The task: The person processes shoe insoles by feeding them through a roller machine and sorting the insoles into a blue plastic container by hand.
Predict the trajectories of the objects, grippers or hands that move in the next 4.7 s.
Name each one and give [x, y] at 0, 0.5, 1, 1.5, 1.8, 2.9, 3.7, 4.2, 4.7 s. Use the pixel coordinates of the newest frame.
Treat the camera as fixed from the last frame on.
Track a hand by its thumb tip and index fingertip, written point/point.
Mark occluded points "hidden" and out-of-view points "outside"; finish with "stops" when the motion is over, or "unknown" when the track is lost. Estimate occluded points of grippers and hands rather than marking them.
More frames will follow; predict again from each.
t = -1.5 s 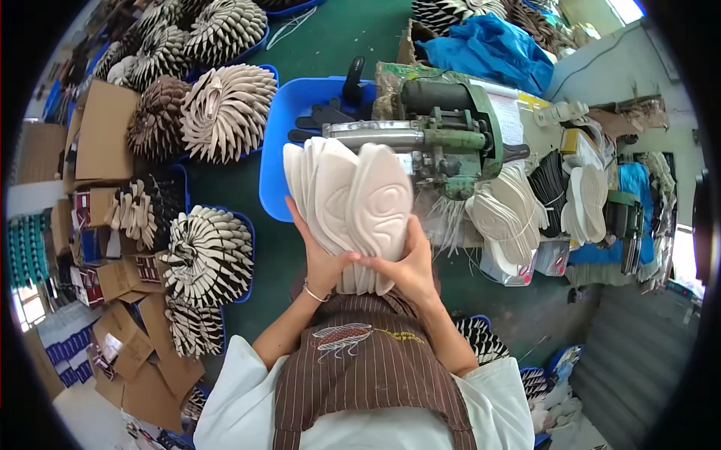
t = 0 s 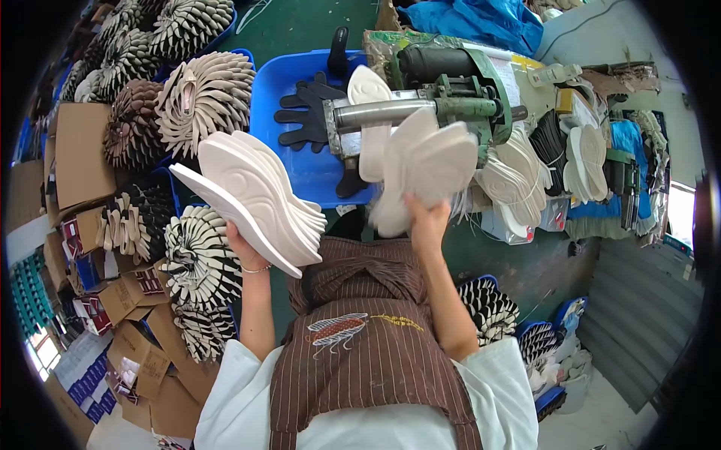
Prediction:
stack of cream insoles: [254, 200] [272, 209] [280, 209] [273, 212] [277, 210] [318, 192] [279, 196] [277, 217] [298, 207]
small bunch of cream insoles: [420, 169] [406, 189] [392, 183] [384, 156] [366, 81] hidden hidden hidden hidden
small bunch of cream insoles: hidden hidden hidden hidden hidden hidden [389, 202] [389, 204] [381, 181]
left hand: [223, 219]/[243, 194] [245, 227]/[264, 206] [251, 229]/[271, 208] [240, 231]/[262, 209] [241, 233]/[262, 209] [313, 217]/[285, 185] [280, 209]/[281, 191] [246, 223]/[277, 204] [287, 225]/[305, 202]
right hand: [403, 197]/[412, 181] [400, 199]/[402, 190] [387, 186]/[383, 183] [396, 169]/[388, 171] [436, 162]/[429, 162] [341, 228]/[357, 190] [392, 215]/[395, 199] [395, 203]/[406, 180] [382, 175]/[377, 175]

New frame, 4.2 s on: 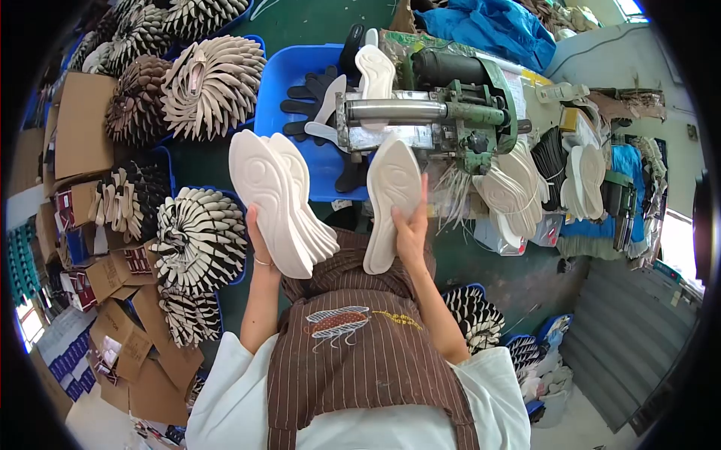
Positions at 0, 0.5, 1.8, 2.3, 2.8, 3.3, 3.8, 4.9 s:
stack of cream insoles: [278, 202] [302, 194] [296, 180] [307, 187] [328, 183] [324, 189] [332, 193] [336, 197]
small bunch of cream insoles: [392, 200] [387, 177] hidden hidden hidden hidden hidden hidden
small bunch of cream insoles: hidden hidden [394, 188] [405, 171] [395, 126] hidden hidden hidden
left hand: [247, 206]/[280, 190] [289, 211]/[308, 191] [320, 203]/[320, 178] [306, 206]/[330, 189] [346, 218]/[346, 195] [344, 224]/[345, 204] [351, 222]/[352, 203] [344, 209]/[352, 195]
right hand: [398, 200]/[411, 178] [389, 171]/[382, 171] [394, 207]/[402, 191] [410, 188]/[415, 178] [380, 188]/[377, 186] [404, 171]/[403, 171] [376, 195]/[377, 194] [375, 194]/[376, 192]

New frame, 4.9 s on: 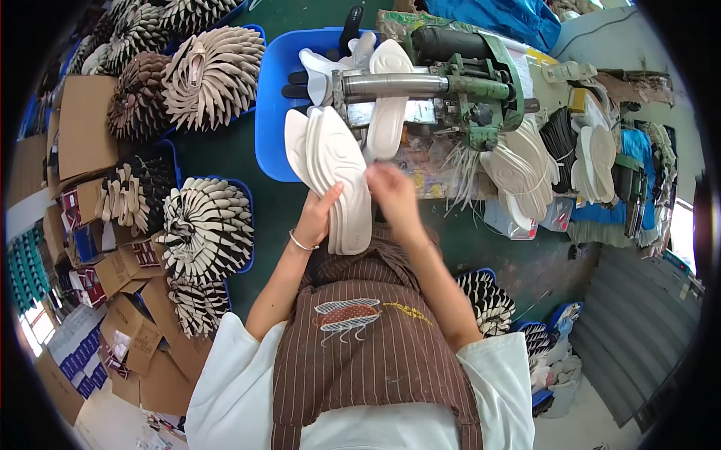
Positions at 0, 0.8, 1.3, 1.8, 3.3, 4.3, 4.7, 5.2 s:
stack of cream insoles: [333, 174] [322, 167] [317, 169] [367, 128] hidden hidden hidden hidden
stack of cream insoles: [519, 169] [519, 169] [519, 169] [519, 169] [529, 154] [548, 162] [538, 159] [596, 122]
left hand: [342, 186]/[351, 173] [346, 182]/[342, 167] [321, 170]/[339, 166] [342, 167]/[344, 158] [513, 180]/[497, 147] [517, 163]/[520, 142] [525, 179]/[529, 165] [526, 174]/[524, 154]
right hand: [375, 170]/[377, 169] [369, 178]/[370, 181] [396, 163]/[397, 166] [382, 149]/[382, 150] [536, 186]/[547, 147] [549, 182]/[563, 150] [551, 184]/[566, 151] [603, 141]/[602, 132]

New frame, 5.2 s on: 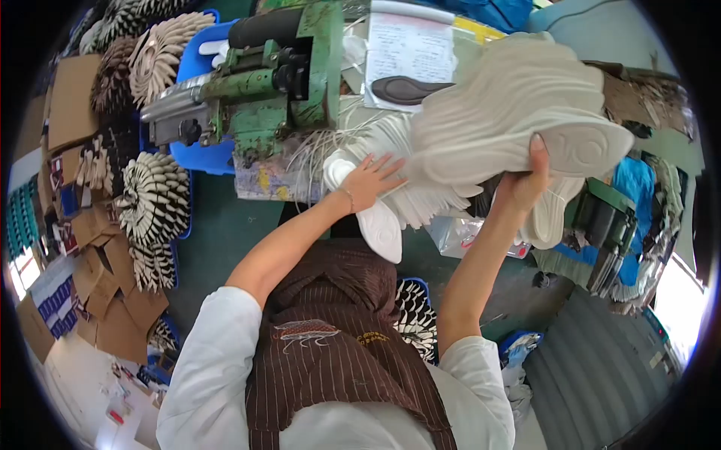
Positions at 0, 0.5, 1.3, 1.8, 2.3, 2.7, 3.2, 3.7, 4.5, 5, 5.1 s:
stack of cream insoles: [513, 112] [383, 186] [127, 190] [113, 186] [115, 176] [112, 173] [120, 171] stops
small bunch of cream insoles: hidden hidden hidden hidden [104, 194] [139, 192] [143, 176] [148, 190] [140, 180] [120, 103] hidden
left hand: [389, 186]/[396, 158] [317, 232]/[325, 156] [128, 236]/[142, 195] [120, 217]/[125, 187] [122, 203]/[128, 178] [108, 191]/[117, 173] [113, 190]/[126, 172] [105, 191]/[119, 174] [114, 191]/[127, 174] [118, 195]/[127, 174] [120, 195]/[130, 173]
right hand: [515, 147]/[531, 133] [412, 229]/[422, 164] [119, 241]/[137, 189] [102, 220]/[114, 190] [131, 208]/[137, 188] [165, 196]/[172, 179] [163, 190]/[177, 175] [173, 199]/[183, 183] [162, 175]/[170, 171] [115, 197]/[126, 172] [117, 195]/[126, 174]

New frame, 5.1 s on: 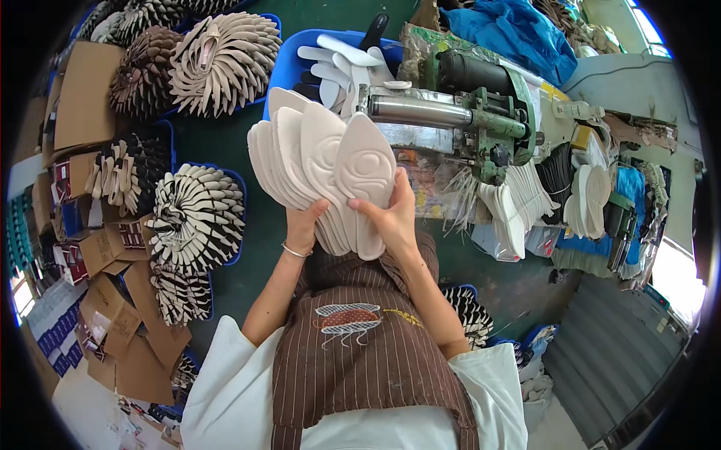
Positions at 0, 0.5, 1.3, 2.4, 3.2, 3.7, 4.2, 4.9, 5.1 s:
stack of cream insoles: [319, 169] [310, 173] [302, 174] [356, 196] [355, 198] [355, 199] [357, 204] [316, 210] [319, 210]
small bunch of cream insoles: hidden [396, 189] [442, 185] hidden hidden hidden hidden hidden hidden
left hand: [322, 201]/[311, 174] [318, 199]/[316, 174] [300, 203]/[305, 181] [332, 228]/[345, 195] [333, 225]/[345, 198] [336, 225]/[346, 198] [342, 228]/[353, 202] [309, 217]/[328, 186] [306, 216]/[330, 194]
right hand: [353, 199]/[371, 173] [405, 217]/[414, 201] [435, 194]/[438, 179] [413, 205]/[393, 199] [422, 180]/[408, 189] [418, 188]/[401, 200] [434, 175]/[419, 186] [440, 206]/[437, 184] [428, 204]/[430, 184]

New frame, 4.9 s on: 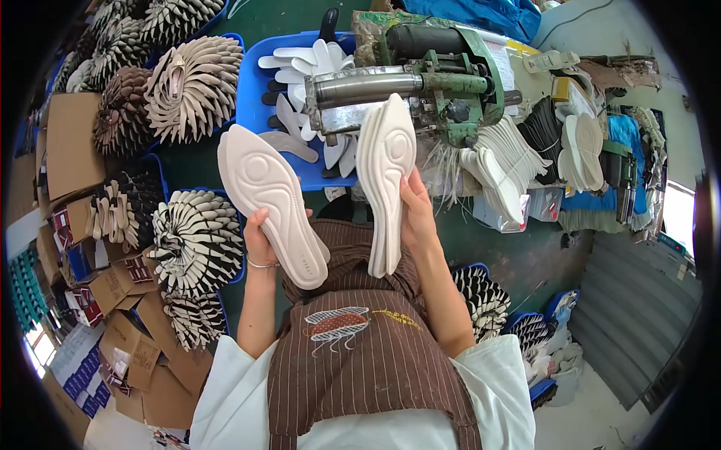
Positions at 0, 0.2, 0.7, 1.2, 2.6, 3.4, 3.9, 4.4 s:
stack of cream insoles: [274, 205] [278, 204] [276, 206] [287, 201] [302, 190] [312, 189] [296, 198] [298, 198]
small bunch of cream insoles: [386, 180] [379, 184] [381, 171] [379, 149] hidden hidden hidden hidden
small bunch of cream insoles: hidden hidden hidden hidden hidden hidden [367, 191] [374, 166]
left hand: [264, 212]/[285, 180] [263, 212]/[290, 187] [262, 211]/[292, 194] [283, 218]/[294, 193] [308, 205]/[310, 183] [308, 193]/[317, 174] [281, 188]/[314, 177] [286, 185]/[307, 177]
right hand: [401, 176]/[395, 155] [392, 178]/[392, 158] [398, 164]/[397, 152] [397, 151]/[393, 147] [372, 160]/[373, 156] [366, 155]/[366, 154] [375, 182]/[382, 157] [383, 149]/[379, 155]

